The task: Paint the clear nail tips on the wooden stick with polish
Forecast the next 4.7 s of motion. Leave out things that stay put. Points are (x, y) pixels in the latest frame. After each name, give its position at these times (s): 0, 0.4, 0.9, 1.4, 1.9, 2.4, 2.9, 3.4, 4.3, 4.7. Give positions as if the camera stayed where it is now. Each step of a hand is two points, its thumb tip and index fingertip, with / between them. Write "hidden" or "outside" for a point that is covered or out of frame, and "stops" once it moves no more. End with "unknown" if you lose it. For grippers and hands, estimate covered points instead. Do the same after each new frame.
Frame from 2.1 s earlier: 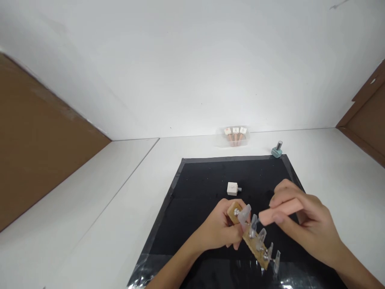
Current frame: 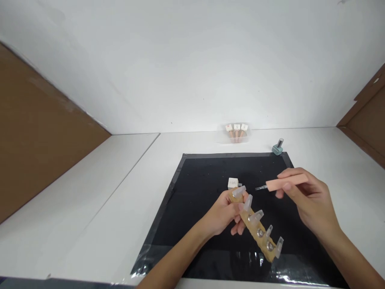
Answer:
wooden stick with clear nail tips: (253, 225) (249, 228) (251, 232) (250, 230) (247, 234) (249, 233) stops
pink-handled polish brush: (285, 182) (273, 192) (272, 196) (272, 199) (283, 195) (277, 201) (277, 203) (290, 191) (274, 197) (276, 199)
right hand: (279, 185)/(276, 191) (279, 187)/(268, 192) (271, 192)/(260, 195) (268, 202)/(261, 198) (279, 197)/(275, 195) (282, 205)/(268, 202) (272, 207)/(266, 204) (290, 188)/(282, 191) (266, 196)/(265, 202) (266, 196)/(268, 204)

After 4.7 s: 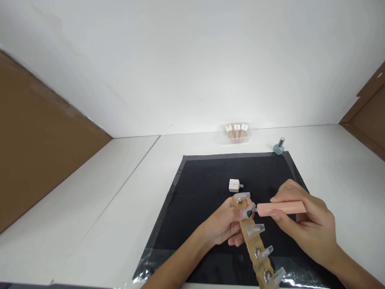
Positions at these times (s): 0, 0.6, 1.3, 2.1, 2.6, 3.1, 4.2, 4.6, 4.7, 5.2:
wooden stick with clear nail tips: (254, 242) (253, 243) (257, 241) (257, 235) stops
pink-handled polish brush: (279, 209) (286, 200) (285, 202) (293, 211) (287, 199) (284, 198) (286, 210) (291, 205) (289, 221) (288, 217)
left hand: (250, 210)/(250, 216) (250, 211)/(249, 218) (257, 223)/(253, 222) (260, 235)/(253, 225) (259, 234)/(254, 225) (257, 233)/(252, 224) (260, 226)/(252, 220) (259, 223)/(251, 219) (259, 224)/(251, 220) (261, 238)/(254, 225)
right hand: (268, 205)/(271, 215) (278, 195)/(279, 203) (276, 197)/(280, 212) (278, 207)/(285, 219) (277, 197)/(283, 215) (274, 195)/(277, 211) (276, 206)/(281, 217) (276, 211)/(279, 214) (275, 215)/(279, 218) (273, 207)/(282, 223)

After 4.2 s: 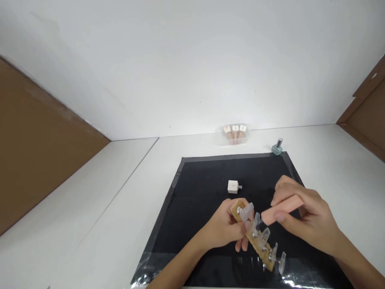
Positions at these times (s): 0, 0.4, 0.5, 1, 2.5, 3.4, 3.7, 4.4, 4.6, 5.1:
wooden stick with clear nail tips: (255, 237) (254, 235) (255, 236) (255, 235) (264, 218) (263, 225) stops
pink-handled polish brush: (281, 210) (285, 204) (284, 221) (283, 217) (284, 173) (277, 176) (263, 183) (258, 185) (258, 186) (270, 178)
left hand: (256, 226)/(249, 221) (255, 223)/(248, 220) (255, 224)/(248, 221) (258, 239)/(251, 225) (262, 212)/(260, 207) (226, 202)/(225, 197) (234, 198)/(234, 181) (223, 199)/(225, 188) (221, 206)/(222, 198) (240, 235)/(245, 214)
right hand: (271, 206)/(276, 217) (271, 211)/(274, 214) (270, 215)/(274, 218) (268, 207)/(277, 223) (280, 168)/(280, 178) (272, 174)/(271, 183) (258, 184)/(255, 189) (255, 184)/(249, 190) (255, 185)/(249, 191) (268, 173)/(264, 183)

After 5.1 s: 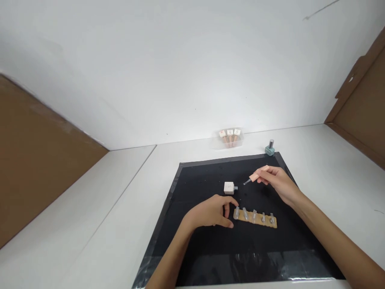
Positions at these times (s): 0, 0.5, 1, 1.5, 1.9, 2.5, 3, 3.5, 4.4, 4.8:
wooden stick with clear nail tips: (255, 218) (255, 216) (248, 200) (237, 209) (236, 215) (237, 215) (247, 209) (239, 213) stops
pink-handled polish brush: (257, 174) (264, 166) (255, 177) (264, 180) (254, 195) (257, 194) (266, 172) (264, 173) (243, 201) (242, 210)
white square polish bottle: (229, 188) (229, 188) (229, 188) (229, 188) (229, 188) (229, 188) (229, 188) (229, 188) (219, 186) (211, 184)
left hand: (233, 228)/(238, 210) (240, 223)/(240, 212) (244, 205)/(237, 195) (239, 205)/(238, 205) (241, 211)/(238, 210) (244, 217)/(238, 212) (248, 215)/(242, 206) (222, 195)/(223, 182) unknown
right hand: (255, 170)/(252, 179) (262, 162)/(260, 167) (256, 170)/(264, 191) (266, 172)/(263, 179) (253, 194)/(244, 208) (251, 192)/(249, 206) (261, 167)/(263, 178) (259, 169)/(262, 181) (243, 202)/(227, 194) (243, 210)/(228, 205)

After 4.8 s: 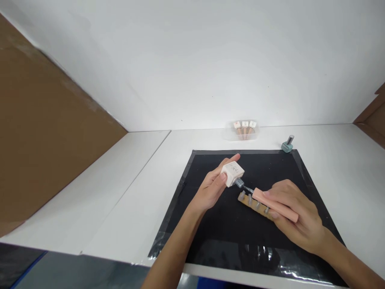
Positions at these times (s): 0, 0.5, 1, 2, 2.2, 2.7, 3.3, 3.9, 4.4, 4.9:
pink-handled polish brush: (274, 206) (273, 204) (263, 202) (274, 190) (278, 187) (274, 189) (278, 186) stops
left hand: (227, 172)/(239, 157) (228, 172)/(241, 157) (231, 168)/(242, 158) (236, 170)/(246, 160) (235, 170)/(245, 160) (235, 169)/(244, 160) (233, 169)/(243, 161) (232, 174)/(245, 167) (236, 178)/(245, 165) (236, 180)/(244, 165)
right hand: (271, 205)/(260, 198) (270, 204)/(259, 197) (267, 199)/(254, 200) (272, 191)/(259, 185) (276, 187)/(264, 184) (271, 192)/(258, 183) (279, 188)/(265, 183) (283, 184)/(271, 177) stops

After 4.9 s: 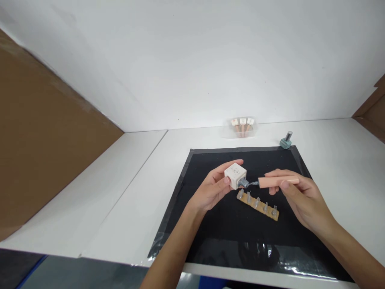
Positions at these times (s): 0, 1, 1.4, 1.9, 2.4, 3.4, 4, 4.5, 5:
wooden stick with clear nail tips: (257, 206) (257, 206) (263, 213) (261, 196) (244, 189) (248, 196) (249, 199) (251, 203) (251, 204)
pink-handled polish brush: (277, 182) (290, 201) (296, 211) (329, 197) (319, 159) (278, 181) (280, 180) (275, 184) (280, 185)
left hand: (232, 178)/(241, 162) (233, 184)/(231, 176) (215, 195)/(214, 183) (246, 205)/(260, 184) (248, 186)/(243, 186) (249, 204)/(248, 199) (249, 209)/(249, 205) (250, 210)/(253, 207) (250, 211)/(254, 208)
right hand: (280, 181)/(269, 177) (282, 218)/(279, 202) (286, 226)/(285, 221) (295, 216)/(317, 199) (310, 169)/(299, 159) (274, 182)/(273, 194) (270, 183)/(274, 195) stops

